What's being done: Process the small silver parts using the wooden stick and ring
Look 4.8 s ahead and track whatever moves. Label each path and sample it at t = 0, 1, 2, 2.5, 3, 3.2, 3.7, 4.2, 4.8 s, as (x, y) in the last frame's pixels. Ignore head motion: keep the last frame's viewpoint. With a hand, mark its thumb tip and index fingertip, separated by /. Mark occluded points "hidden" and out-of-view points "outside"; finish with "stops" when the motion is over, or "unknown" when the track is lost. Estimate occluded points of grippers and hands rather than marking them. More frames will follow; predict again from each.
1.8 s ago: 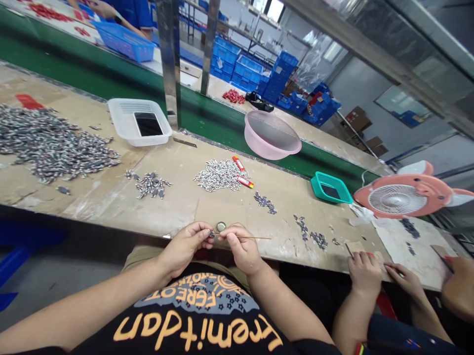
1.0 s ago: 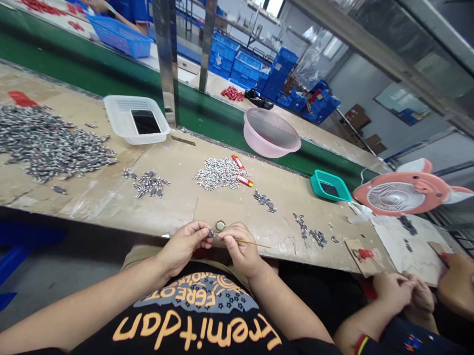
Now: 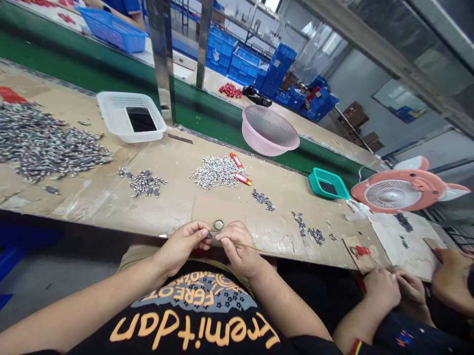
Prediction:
thin wooden stick: (244, 246) (214, 200) (228, 243) (231, 250) (264, 215) (256, 206) (249, 227) (235, 263) (244, 231)
small flat grey part: hidden hidden hidden hidden hidden (255, 195) (255, 192) (219, 239) (209, 240)
left hand: (210, 231)/(208, 233) (207, 230)/(207, 232) (206, 231)/(207, 228) (208, 236)/(206, 228) (164, 197)/(163, 191) (158, 187)/(158, 178) (193, 219)/(197, 211) (221, 238)/(220, 243) (209, 237)/(209, 236)
right hand: (224, 241)/(216, 241) (211, 187)/(211, 188) (212, 234)/(215, 231) (214, 239)/(217, 233) (264, 204)/(262, 202) (257, 200)/(255, 198) (255, 192)/(252, 194) (224, 246)/(218, 246) (229, 228)/(224, 230)

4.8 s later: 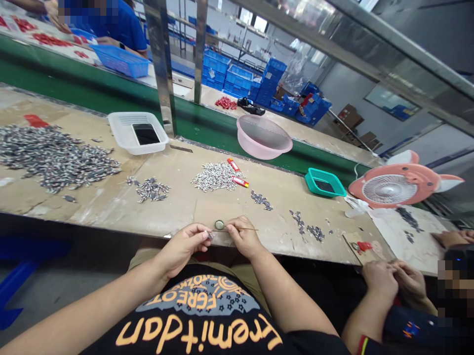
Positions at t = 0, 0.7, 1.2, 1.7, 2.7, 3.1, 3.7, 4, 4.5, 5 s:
thin wooden stick: (242, 229) (244, 236) (246, 242) (245, 242) (242, 238) (242, 239) (228, 204) (218, 202) (219, 209) (214, 241)
small flat grey part: (210, 237) (211, 235) (212, 237) (210, 234) (208, 233) (210, 235) (198, 224) (197, 223) (195, 220) (199, 226)
tiny silver piece: hidden hidden hidden hidden hidden hidden hidden hidden (208, 196) (200, 225)
left hand: (210, 234)/(210, 233) (210, 232)/(211, 232) (211, 234)/(212, 233) (209, 233)/(210, 232) (208, 231)/(209, 230) (210, 233)/(211, 232) (196, 222)/(197, 221) (196, 221)/(197, 221) (193, 218)/(195, 217) (198, 225)/(200, 222)
right hand: (228, 226)/(224, 228) (227, 234)/(221, 239) (229, 237)/(222, 242) (230, 238)/(224, 242) (225, 234)/(220, 238) (224, 235)/(219, 240) (225, 193)/(224, 192) (214, 190)/(214, 191) (211, 198)/(208, 198) (204, 231)/(200, 231)

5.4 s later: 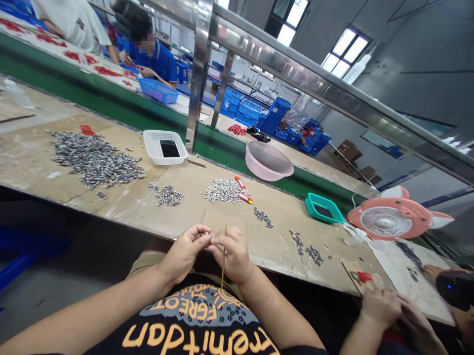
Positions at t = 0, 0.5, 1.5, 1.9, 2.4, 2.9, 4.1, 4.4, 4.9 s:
thin wooden stick: (224, 258) (253, 264) (291, 250) (300, 248) (272, 239) (271, 232) (245, 241) (255, 235) (250, 233)
small flat grey part: (211, 237) (199, 228) hidden hidden hidden hidden hidden hidden hidden
small heap of grey and silver parts: (167, 195) (167, 195) (140, 167) hidden hidden hidden hidden hidden hidden
left hand: (211, 237)/(210, 230) (198, 223)/(197, 215) (145, 170)/(148, 170) (179, 212)/(183, 210) (179, 215)/(182, 214) (182, 214)/(185, 211) (219, 225)/(216, 227) stops
right hand: (214, 247)/(212, 241) (246, 244)/(244, 241) (284, 233)/(282, 232) (292, 231)/(287, 229) (273, 230)/(272, 226) (270, 220)/(268, 221) (235, 235)/(228, 237) (243, 230)/(235, 232) (238, 228)/(229, 231)

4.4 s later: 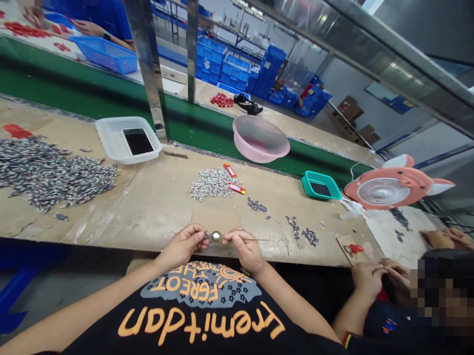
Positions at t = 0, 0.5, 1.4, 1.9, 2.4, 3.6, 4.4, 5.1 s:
thin wooden stick: (246, 240) (240, 241) (244, 241) (244, 242) (241, 242) (226, 206) (218, 239) (217, 239)
small flat grey part: (206, 236) (206, 236) (203, 234) (205, 236) (206, 236) (198, 229) (200, 220) (200, 221)
left hand: (206, 234)/(204, 234) (207, 235)/(204, 235) (204, 232)/(201, 233) (206, 233)/(203, 233) (206, 233)/(204, 234) (197, 226)/(196, 227) (196, 219)/(196, 217) (199, 221)/(197, 219)
right hand: (233, 237)/(224, 239) (226, 238)/(216, 241) (228, 236)/(222, 241) (229, 237)/(220, 241) (226, 238)/(217, 242) (228, 198)/(224, 195) (208, 224)/(206, 224) (206, 225)/(206, 224)

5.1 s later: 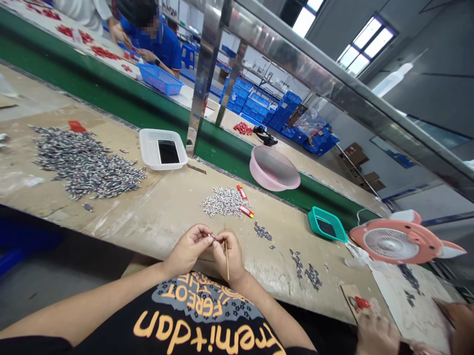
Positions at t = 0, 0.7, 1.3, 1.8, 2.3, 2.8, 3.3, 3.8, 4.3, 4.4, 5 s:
thin wooden stick: (227, 259) (265, 250) (252, 257) (236, 264) (253, 263) (248, 265) (248, 267) (246, 266) (252, 247) (248, 239) (243, 226)
small flat grey part: hidden hidden (245, 240) (215, 249) (215, 252) (216, 251) (215, 251) (214, 251) (209, 247) stops
left hand: (213, 237)/(211, 235) (161, 194)/(158, 192) (233, 245)/(236, 237) (214, 246)/(217, 243) (215, 248)/(214, 247) (217, 250)/(215, 251) (217, 249)/(214, 251) (216, 249)/(213, 251) (211, 243)/(210, 242) (211, 242)/(209, 240) (209, 240)/(207, 239)
right hand: (218, 243)/(218, 241) (265, 240)/(264, 237) (247, 241)/(246, 240) (232, 261)/(225, 260) (243, 256)/(232, 261) (236, 258)/(226, 262) (237, 258)/(227, 263) (235, 259)/(225, 263) (247, 233)/(242, 230) (245, 225)/(242, 222) (241, 218)/(242, 217)

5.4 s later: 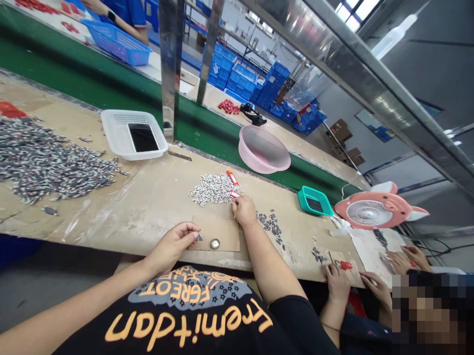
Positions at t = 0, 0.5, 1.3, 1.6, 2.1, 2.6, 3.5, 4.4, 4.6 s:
thin wooden stick: (236, 212) (234, 211) (236, 208) (235, 217) (228, 221) (212, 239) hidden (247, 218) (245, 218)
small flat grey part: (199, 238) (198, 237) (201, 236) (200, 234) (200, 235) (197, 228) (199, 232) (142, 204) (127, 197)
left hand: (200, 234)/(199, 232) (199, 233)/(198, 231) (201, 232)/(199, 229) (200, 230)/(199, 229) (200, 230)/(198, 228) (198, 227)/(196, 224) (200, 234)/(196, 228) (156, 204)/(158, 199) (197, 231)/(202, 229)
right hand: (234, 203)/(234, 203) (232, 201)/(231, 201) (233, 197)/(230, 197) (231, 208)/(228, 207) (229, 213)/(225, 213) (207, 229)/(210, 226) (199, 234)/(202, 231) (249, 210)/(245, 209) (249, 210)/(245, 207)

